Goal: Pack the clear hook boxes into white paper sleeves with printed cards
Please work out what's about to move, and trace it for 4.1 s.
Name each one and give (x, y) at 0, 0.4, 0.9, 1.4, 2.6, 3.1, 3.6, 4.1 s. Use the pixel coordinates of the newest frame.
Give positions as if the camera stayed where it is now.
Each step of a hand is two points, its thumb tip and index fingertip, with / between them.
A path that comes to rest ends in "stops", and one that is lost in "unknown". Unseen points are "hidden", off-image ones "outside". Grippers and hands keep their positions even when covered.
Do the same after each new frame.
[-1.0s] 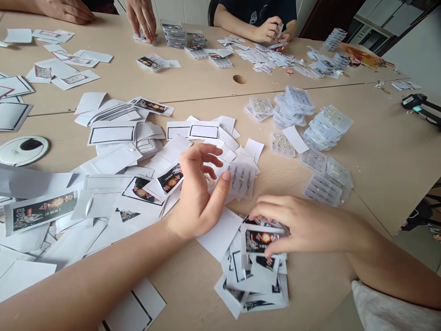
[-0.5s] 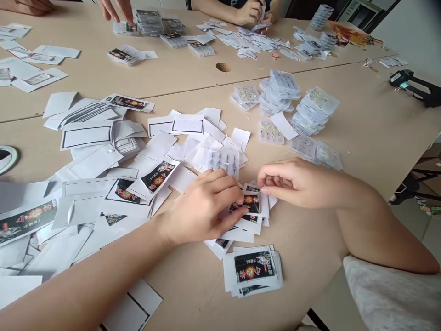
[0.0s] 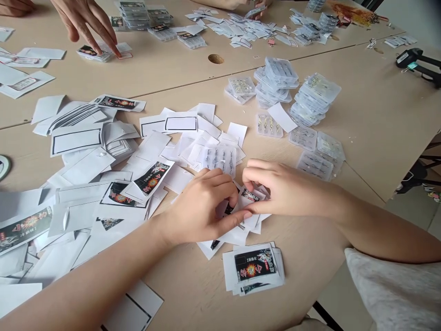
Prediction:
printed sticker card with white backing: (252, 195) (246, 200) (258, 194) (229, 159) (226, 155) stops
left hand: (250, 216)/(235, 211) (242, 204)/(237, 206) (239, 193)/(231, 199) (218, 168)/(211, 173) (199, 170)/(184, 181) (186, 169)/(181, 176) stops
right hand: (247, 207)/(257, 195) (252, 210)/(255, 205) (298, 211)/(259, 205) (244, 180)/(246, 182) (252, 150)/(255, 154) (253, 150)/(258, 154) (253, 149)/(259, 156) (255, 148)/(263, 157)

